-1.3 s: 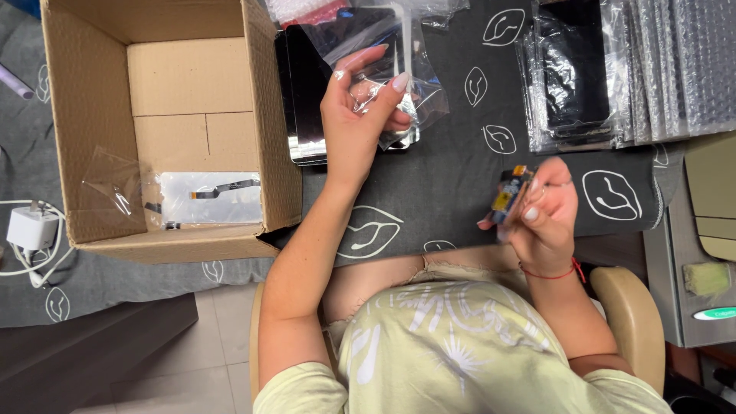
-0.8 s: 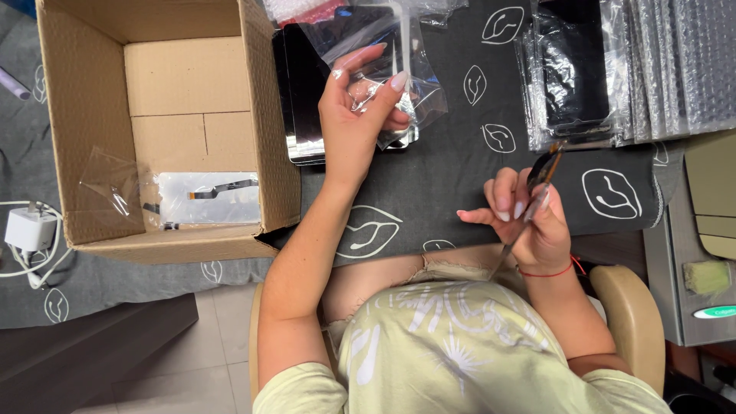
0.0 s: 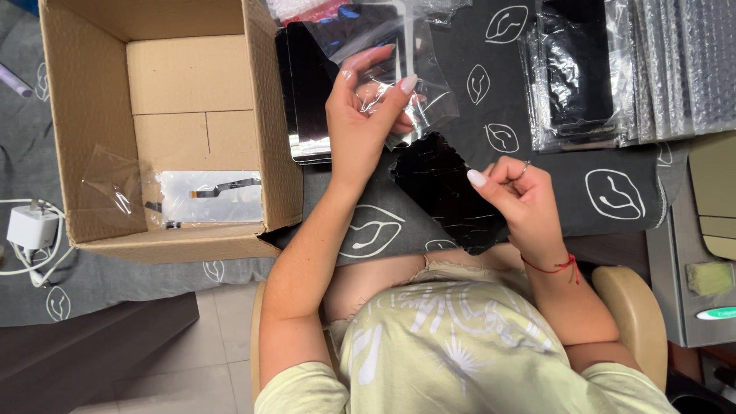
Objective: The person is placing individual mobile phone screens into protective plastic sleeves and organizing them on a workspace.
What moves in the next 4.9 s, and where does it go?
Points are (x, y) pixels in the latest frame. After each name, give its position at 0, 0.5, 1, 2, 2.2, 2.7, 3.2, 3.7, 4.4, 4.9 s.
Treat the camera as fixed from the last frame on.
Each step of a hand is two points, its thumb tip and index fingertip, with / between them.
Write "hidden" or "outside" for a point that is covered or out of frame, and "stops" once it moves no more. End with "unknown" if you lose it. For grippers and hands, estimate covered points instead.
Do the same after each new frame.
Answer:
cracked black phone screen: (451, 192) (461, 182) (464, 180) (482, 161) (485, 159) (484, 169) (485, 135) (494, 130) (535, 214) (452, 197)
clear plastic sleeve: (389, 69) (393, 75) (402, 77) (443, 101) (451, 106) (468, 114) (486, 118) (504, 135) (542, 211) (496, 163)
left hand: (412, 81)/(390, 51) (417, 86)/(398, 59) (422, 92)/(406, 64) (477, 162)/(462, 115) (479, 164)/(455, 142) (486, 172)/(489, 147) (481, 173)/(478, 140) (484, 225)/(498, 151) (476, 202)/(478, 203) (463, 151)/(458, 147)
right hand: (472, 174)/(494, 203) (486, 161)/(505, 186) (491, 156)/(508, 182) (517, 146)/(523, 168) (515, 143)/(524, 153) (529, 168)/(539, 170) (534, 177)/(540, 183) (573, 173)/(578, 186) (656, 205)/(639, 215) (498, 190)/(509, 186)

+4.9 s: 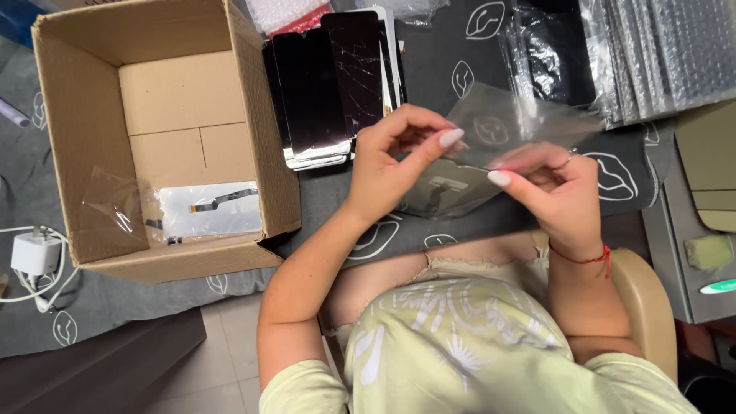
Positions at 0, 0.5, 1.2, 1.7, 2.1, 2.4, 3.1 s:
cracked black phone screen: (449, 186) (454, 189) (456, 187) (454, 182) (449, 178) (450, 178) (502, 117)
clear plastic sleeve: (489, 149) (488, 143) (466, 185) (462, 182) (456, 179) (456, 180) (517, 116)
left hand: (455, 138)/(450, 135) (462, 138)/(463, 123) (442, 143)/(455, 140) (411, 135)/(424, 131) (440, 167)/(441, 129) (433, 175)/(431, 158) (504, 130)/(515, 120)
right hand: (494, 177)/(504, 172) (498, 162)/(508, 145) (510, 160)/(505, 153) (507, 171)/(500, 158) (482, 165)/(490, 153) (485, 166)/(493, 150) (500, 158)/(510, 173)

